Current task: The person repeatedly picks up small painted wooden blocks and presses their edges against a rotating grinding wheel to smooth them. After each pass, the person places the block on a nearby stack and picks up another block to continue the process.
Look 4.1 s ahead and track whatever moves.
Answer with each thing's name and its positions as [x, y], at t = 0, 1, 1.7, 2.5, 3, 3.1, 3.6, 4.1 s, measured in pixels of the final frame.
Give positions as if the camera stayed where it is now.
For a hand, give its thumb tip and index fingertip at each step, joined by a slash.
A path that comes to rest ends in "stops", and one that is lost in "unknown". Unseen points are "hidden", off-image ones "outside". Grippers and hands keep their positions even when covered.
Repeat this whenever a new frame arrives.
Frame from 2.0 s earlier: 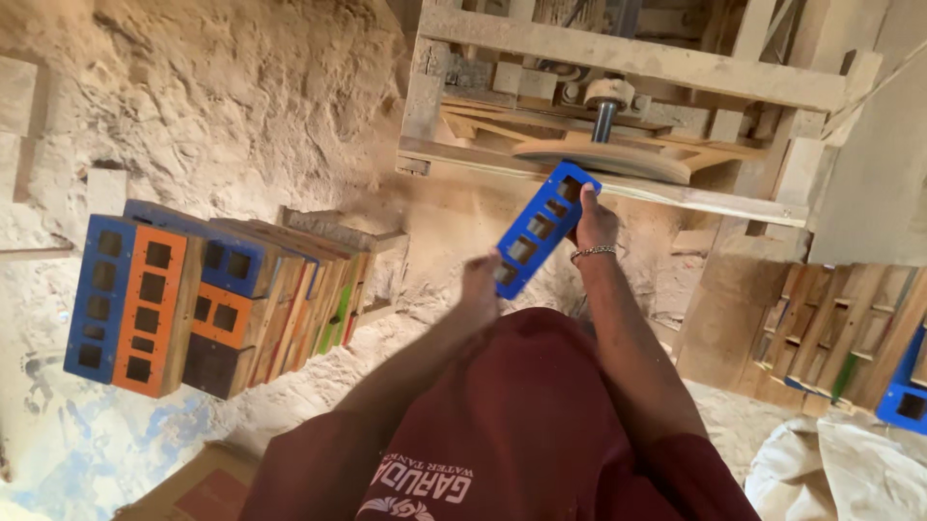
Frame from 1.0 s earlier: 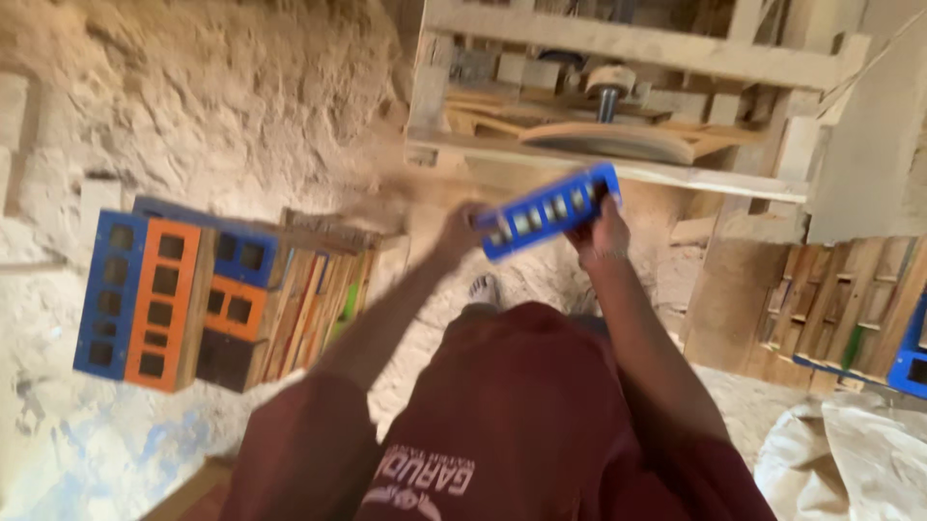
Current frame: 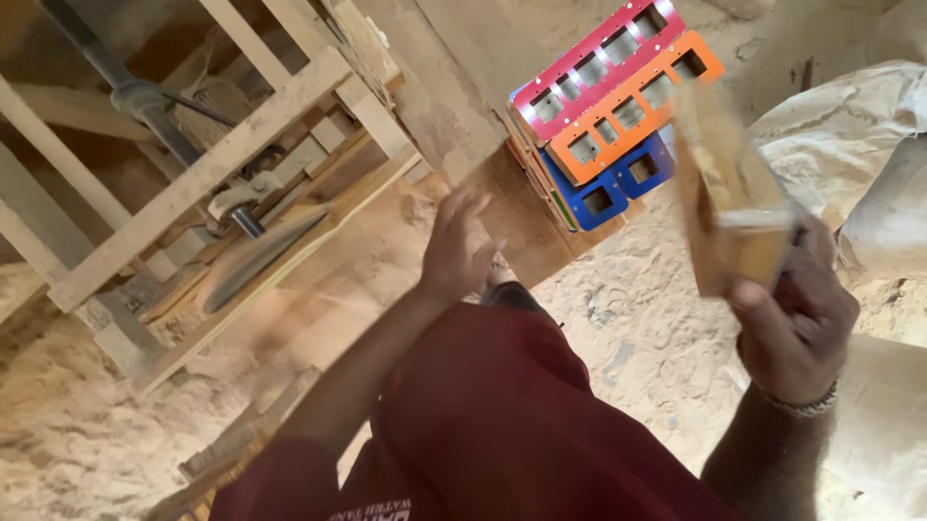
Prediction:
blue-faced wooden block with cutouts: [729, 188] [690, 145] [693, 143] hidden hidden hidden [771, 76] [771, 76]
orange-faced wooden block with cutouts: outside outside outside outside outside outside [314, 422] [386, 332]
left hand: [498, 244]/[478, 197] [590, 130]/[600, 81] [607, 195]/[610, 178] [248, 487]/[225, 494] outside outside [314, 419]/[328, 404] [372, 357]/[376, 357]
right hand: [737, 297]/[742, 238] [616, 212]/[630, 193] [623, 210]/[641, 194] [445, 323]/[437, 287] [392, 378]/[383, 353] [399, 379]/[391, 355] [390, 423]/[351, 385] [423, 301]/[418, 293]

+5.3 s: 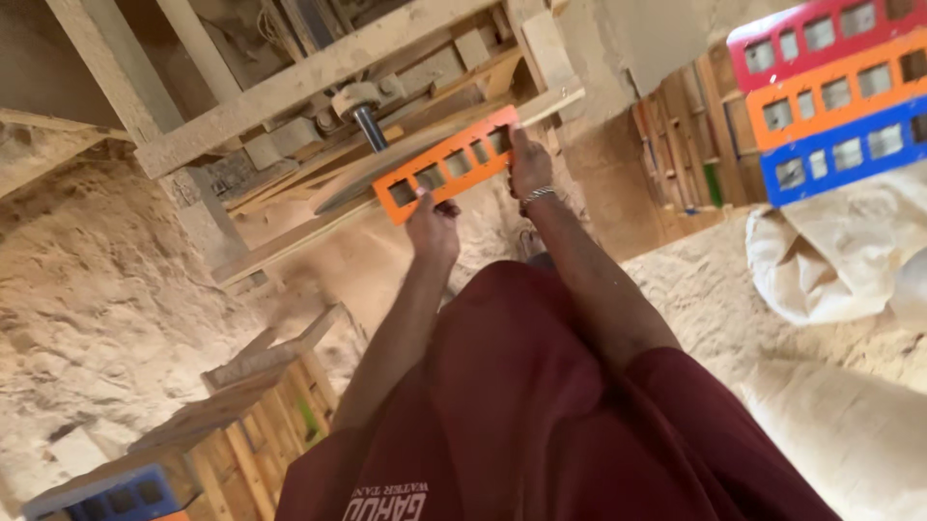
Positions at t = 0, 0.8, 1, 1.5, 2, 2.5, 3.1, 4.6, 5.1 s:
orange-faced wooden block with cutouts: [448, 164] [446, 273] [398, 272] [394, 250] [413, 246] [332, 289] [294, 253] [379, 260] [414, 244]
left hand: [428, 193]/[427, 190] [440, 257]/[444, 242] [388, 246]/[398, 236] [387, 226]/[404, 235] [409, 205]/[425, 217] [326, 280]/[324, 269] [293, 257]/[299, 249] [365, 241]/[386, 235] [398, 216]/[416, 223]
right hand: [519, 133]/[516, 170] [452, 219]/[463, 207] [410, 229]/[406, 241] [404, 211]/[420, 247] [423, 198]/[428, 216] [393, 242]/[416, 214] [365, 208]/[375, 239] [390, 214]/[400, 238] [416, 194]/[435, 222]

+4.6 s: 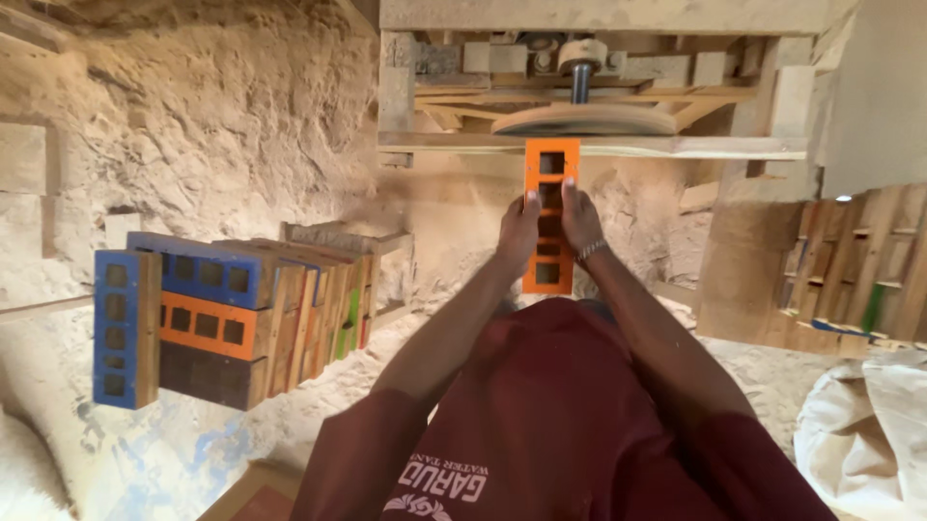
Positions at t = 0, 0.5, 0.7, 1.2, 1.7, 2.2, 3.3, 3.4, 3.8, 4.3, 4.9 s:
orange-faced wooden block with cutouts: [550, 216] [580, 222] [618, 221] [635, 273] [588, 196] [579, 216] [534, 239] [526, 241] [531, 229] [497, 195] [542, 272]
left hand: [534, 192]/[547, 197] [567, 186]/[573, 201] [607, 186]/[610, 200] [604, 238]/[606, 220] [538, 181]/[555, 185] [542, 178]/[557, 185] [503, 269]/[498, 263] [482, 271]/[486, 264] [490, 261]/[501, 265] [447, 195]/[451, 200] [481, 274]/[477, 238]
right hand: [569, 180]/[552, 206] [598, 175]/[588, 209] [642, 174]/[617, 202] [635, 226]/[641, 216] [662, 195]/[630, 209] [648, 231]/[616, 232] [587, 206]/[574, 208] [579, 195]/[567, 203] [565, 166]/[558, 201] [568, 181]/[553, 187] [602, 299]/[611, 264]

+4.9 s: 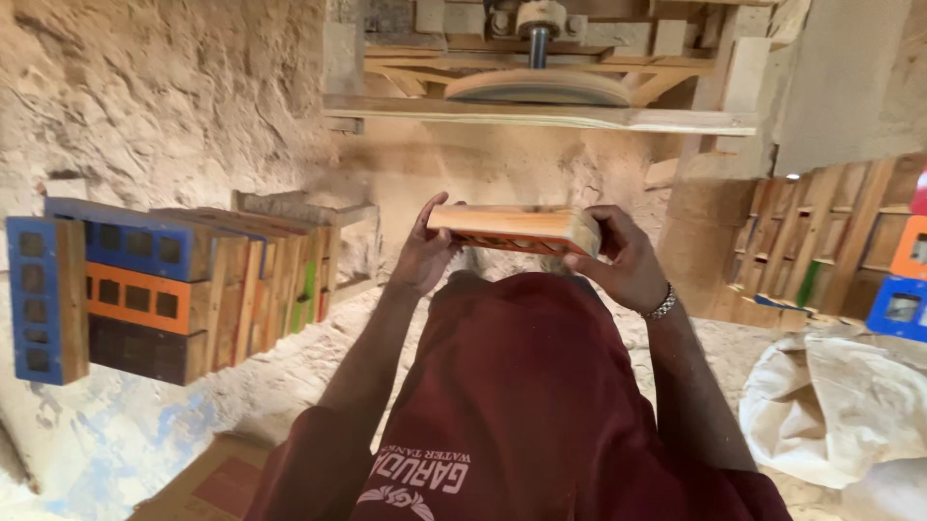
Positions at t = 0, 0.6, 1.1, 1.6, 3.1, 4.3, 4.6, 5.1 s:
orange-faced wooden block with cutouts: [513, 230] [570, 160] [528, 194] [554, 202] [504, 201] [562, 219] [565, 203] [486, 117]
left hand: [451, 234]/[448, 197] [523, 142]/[536, 140] [514, 143]/[522, 152] [513, 184]/[518, 175] [465, 233]/[473, 238] [506, 256]/[486, 237] [498, 243]/[490, 219] [438, 119]/[444, 128]
right hand: [571, 256]/[582, 221] [631, 152]/[618, 163] [573, 228]/[544, 230] [620, 201]/[612, 201] [537, 141]/[525, 159] [653, 212]/[624, 190] [657, 218]/[632, 190] [553, 115]/[534, 130]

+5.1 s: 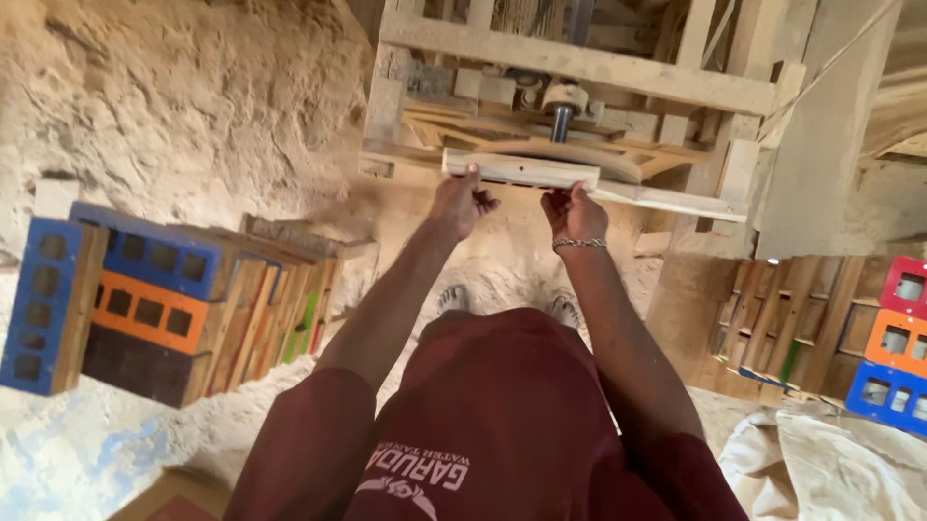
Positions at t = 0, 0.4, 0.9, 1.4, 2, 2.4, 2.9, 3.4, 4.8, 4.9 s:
orange-faced wooden block with cutouts: [521, 171] [555, 187] [636, 195] [742, 297] [899, 369] [864, 371] outside stops
blue-faced wooden block with cutouts: [48, 305] [48, 305] [48, 305] [48, 305] [48, 305] [48, 305] [48, 305] [19, 337] [517, 298] [515, 305]
left hand: [474, 166]/[477, 175] [521, 176]/[524, 185] [613, 186]/[614, 194] [731, 283]/[738, 324] [740, 329]/[733, 324] [547, 297]/[537, 298] [580, 315]/[561, 326] [101, 292]/[31, 286] [461, 306]/[453, 309] [465, 306]/[462, 306]
right hand: [583, 176]/[564, 187] [621, 191]/[610, 191] [725, 206]/[706, 201] outside outside outside outside [552, 348]/[559, 327] [556, 319]/[560, 302] [557, 324]/[560, 306]

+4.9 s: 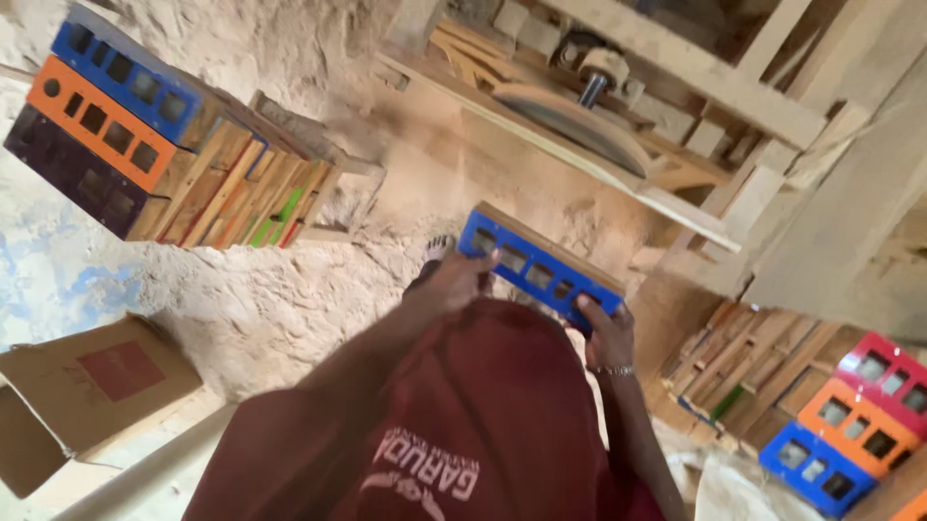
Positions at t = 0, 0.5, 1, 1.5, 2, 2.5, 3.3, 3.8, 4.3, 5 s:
blue-faced wooden block with cutouts: [542, 268] [550, 158] [590, 185] [740, 245] [593, 281] [564, 225] [608, 302] [564, 182] [605, 192] [713, 282]
left hand: [494, 251]/[490, 251] [512, 143]/[506, 147] [554, 175]/[552, 178] [676, 236]/[673, 240] [596, 256]/[599, 250] [573, 191]/[574, 208] [599, 265]/[610, 246] [527, 165]/[527, 156] [568, 179]/[565, 168] [647, 271]/[642, 272]
right hand: [581, 297]/[588, 282] [612, 194]/[578, 201] [673, 212]/[635, 232] [836, 287]/[781, 299] [638, 259]/[633, 259] [607, 200]/[575, 219] [626, 262]/[629, 272] [628, 212]/[599, 221] [688, 220]/[648, 238] [805, 317]/[793, 318]

